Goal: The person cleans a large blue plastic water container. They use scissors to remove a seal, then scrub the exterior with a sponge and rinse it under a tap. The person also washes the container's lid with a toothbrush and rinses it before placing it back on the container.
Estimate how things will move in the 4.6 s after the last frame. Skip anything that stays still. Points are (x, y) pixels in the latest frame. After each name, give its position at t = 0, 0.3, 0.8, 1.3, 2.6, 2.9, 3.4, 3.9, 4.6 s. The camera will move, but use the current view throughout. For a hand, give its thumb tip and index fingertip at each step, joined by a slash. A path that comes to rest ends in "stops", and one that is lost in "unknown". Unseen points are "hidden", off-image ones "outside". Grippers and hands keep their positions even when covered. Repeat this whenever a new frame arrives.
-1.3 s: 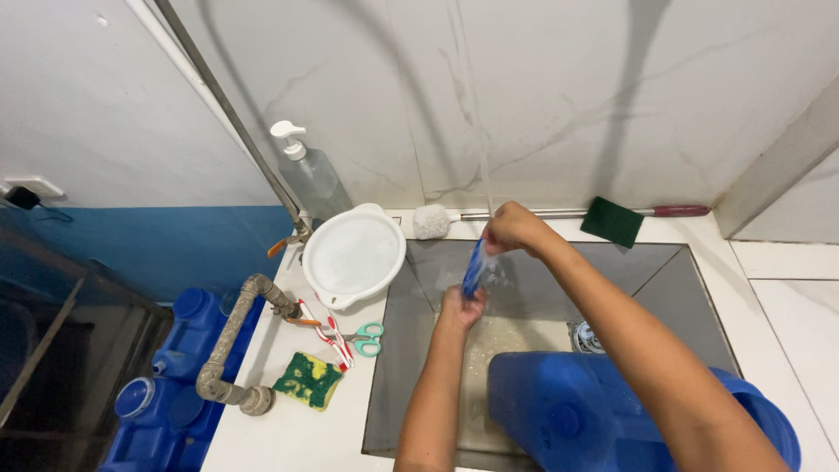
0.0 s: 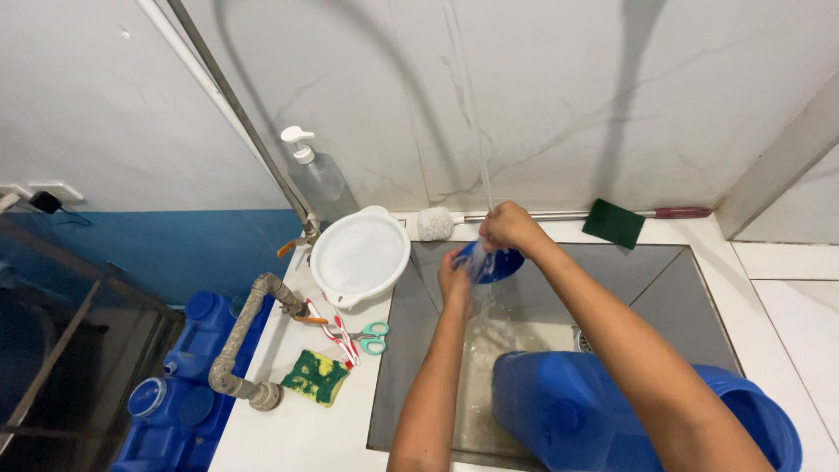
round blue lid: (493, 262) (481, 258) (517, 251) (509, 249) (481, 267) (486, 276) (654, 306) (695, 371) (611, 298)
large blue plastic water container: (619, 417) (619, 417) (619, 417) (619, 417) (619, 417) (619, 417) (619, 417) (609, 395) (555, 364)
thin clear water hose: (482, 157) (480, 158) (491, 157) (491, 157) (477, 155) (478, 161) (487, 187) stops
left hand: (468, 260)/(463, 249) (474, 273)/(481, 272) (470, 263)/(463, 263) (447, 303)/(447, 274) (477, 315)/(484, 301) (480, 263)/(484, 260) (617, 296)/(621, 299) (613, 385)/(611, 367) (550, 338)/(541, 322)
right hand: (489, 223)/(484, 233) (486, 220)/(482, 232) (519, 296)/(498, 282) (509, 299)/(494, 288) (485, 238)/(487, 245) (484, 233)/(479, 241) (632, 320)/(633, 261) (672, 409)/(655, 339) (624, 299)/(663, 319)

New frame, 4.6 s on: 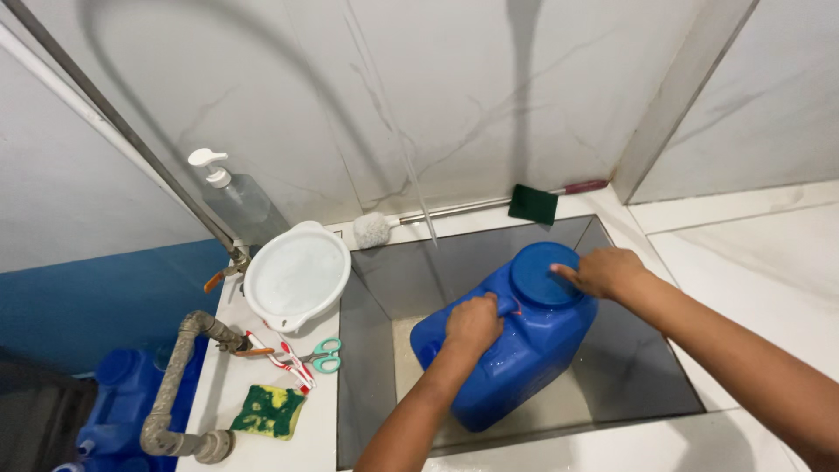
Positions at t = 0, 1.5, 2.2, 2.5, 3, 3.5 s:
round blue lid: (545, 274) (461, 259) (418, 269) (396, 283) (509, 318) (349, 340)
large blue plastic water container: (509, 344) (476, 336) (467, 344) (453, 346) (473, 345) (429, 366)
thin clear water hose: (413, 181) (411, 163) (413, 168) (409, 166) (412, 170) (412, 181)
left hand: (501, 320)/(490, 308) (442, 296)/(429, 285) (424, 320)/(409, 318) (406, 334)/(398, 327) (456, 340)/(448, 331) (330, 405)/(310, 379)
right hand: (556, 273)/(590, 285) (429, 238)/(425, 244) (431, 234)/(431, 243) (426, 234)/(427, 240) (429, 234)/(427, 244) (451, 253)/(440, 249)

